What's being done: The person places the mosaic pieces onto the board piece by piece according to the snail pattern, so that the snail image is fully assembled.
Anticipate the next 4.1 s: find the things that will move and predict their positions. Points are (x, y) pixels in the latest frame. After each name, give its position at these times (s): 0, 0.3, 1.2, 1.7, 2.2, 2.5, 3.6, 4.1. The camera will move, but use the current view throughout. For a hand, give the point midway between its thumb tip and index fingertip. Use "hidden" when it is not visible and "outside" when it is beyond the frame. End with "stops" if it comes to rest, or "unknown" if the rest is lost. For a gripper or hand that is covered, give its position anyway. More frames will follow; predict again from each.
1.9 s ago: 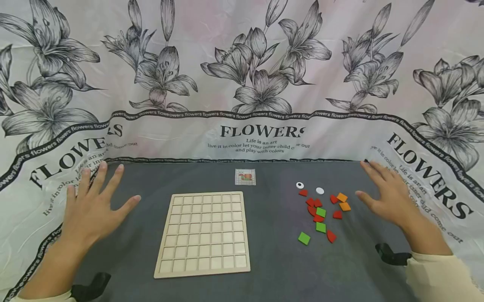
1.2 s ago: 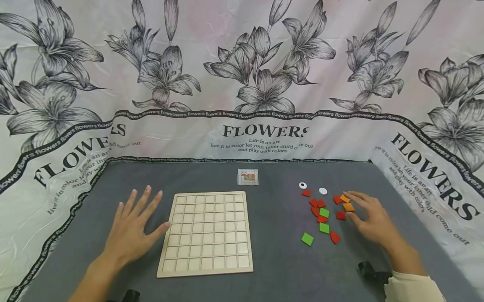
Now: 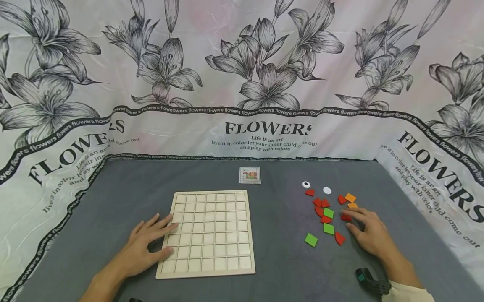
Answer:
red quarter-circle tile: (346, 217) (346, 217) (344, 221) (340, 209) (304, 198) (278, 197) (232, 212) (232, 215)
right hand: (346, 217) (346, 217) (343, 220) (338, 209) (305, 200) (278, 198) (233, 210) (231, 214)

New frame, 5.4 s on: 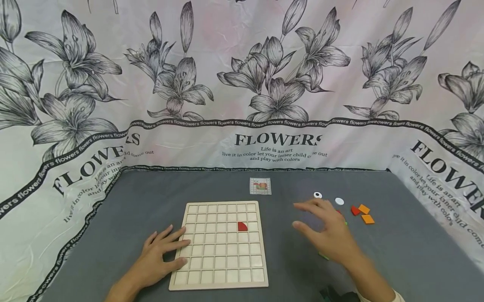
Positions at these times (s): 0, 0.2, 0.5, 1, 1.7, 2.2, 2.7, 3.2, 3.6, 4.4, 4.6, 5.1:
red quarter-circle tile: (354, 251) (354, 251) (354, 251) (354, 251) (355, 247) (356, 244) (353, 238) (333, 225) (293, 223) (250, 226) (245, 229) (243, 236)
right hand: (297, 215) (314, 218) (333, 225) (345, 234) (349, 240) (350, 240) (348, 237) (329, 228) (289, 226) (249, 228) (245, 230) (243, 235)

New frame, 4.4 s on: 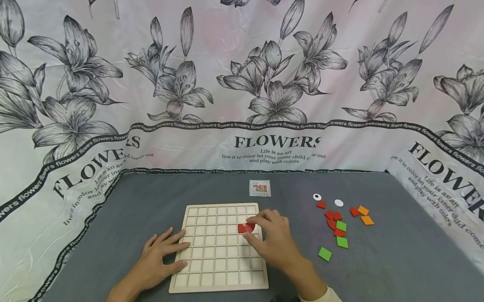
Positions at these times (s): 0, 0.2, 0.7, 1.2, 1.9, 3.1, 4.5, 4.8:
red quarter-circle tile: (250, 227) (245, 230) (243, 238) stops
orange square tile: (368, 221) (368, 221) (368, 221) (368, 221) (368, 221) (368, 221) (352, 198) (329, 192)
right hand: (249, 229) (245, 231) (242, 237) (246, 233) (275, 214) (370, 202) (353, 199) (330, 194)

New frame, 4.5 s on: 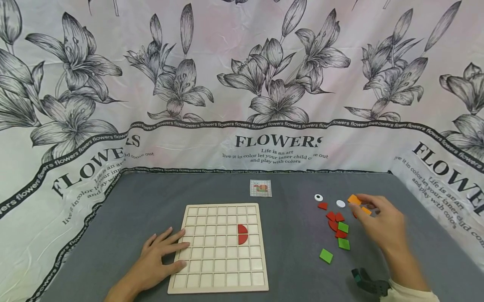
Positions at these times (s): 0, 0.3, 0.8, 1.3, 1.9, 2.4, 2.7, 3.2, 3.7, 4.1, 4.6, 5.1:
orange square tile: (355, 200) (331, 193) (282, 191) (245, 196) (231, 215) (232, 226) stops
right hand: (355, 200) (332, 195) (285, 191) (248, 198) (234, 216) (234, 225) (234, 226) (234, 228) (234, 216) (264, 205) (340, 185) (374, 183)

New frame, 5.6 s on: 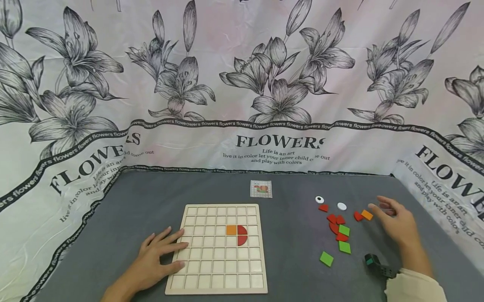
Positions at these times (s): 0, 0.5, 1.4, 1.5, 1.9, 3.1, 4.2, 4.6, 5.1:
orange square tile: (367, 215) (367, 215) (356, 192) (352, 191) (314, 195) (233, 212) (231, 234) (232, 238) (231, 241)
right hand: (376, 201) (370, 213) (358, 193) (353, 191) (316, 196) (238, 213) (236, 233) (235, 238) (235, 240)

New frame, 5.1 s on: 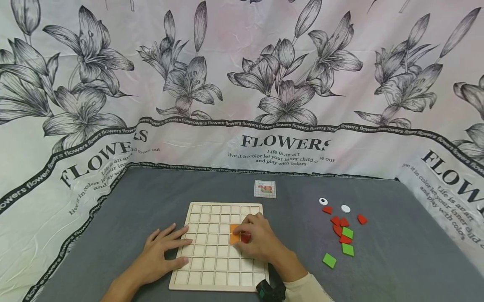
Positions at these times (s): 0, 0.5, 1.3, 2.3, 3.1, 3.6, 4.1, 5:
red quarter-circle tile: (361, 219) (361, 219) (361, 219) (361, 219) (360, 221) (359, 208) (343, 199) (277, 204)
right hand: (238, 238) (240, 228) (310, 202) (364, 213) (359, 219) (358, 207) (342, 200) (278, 204)

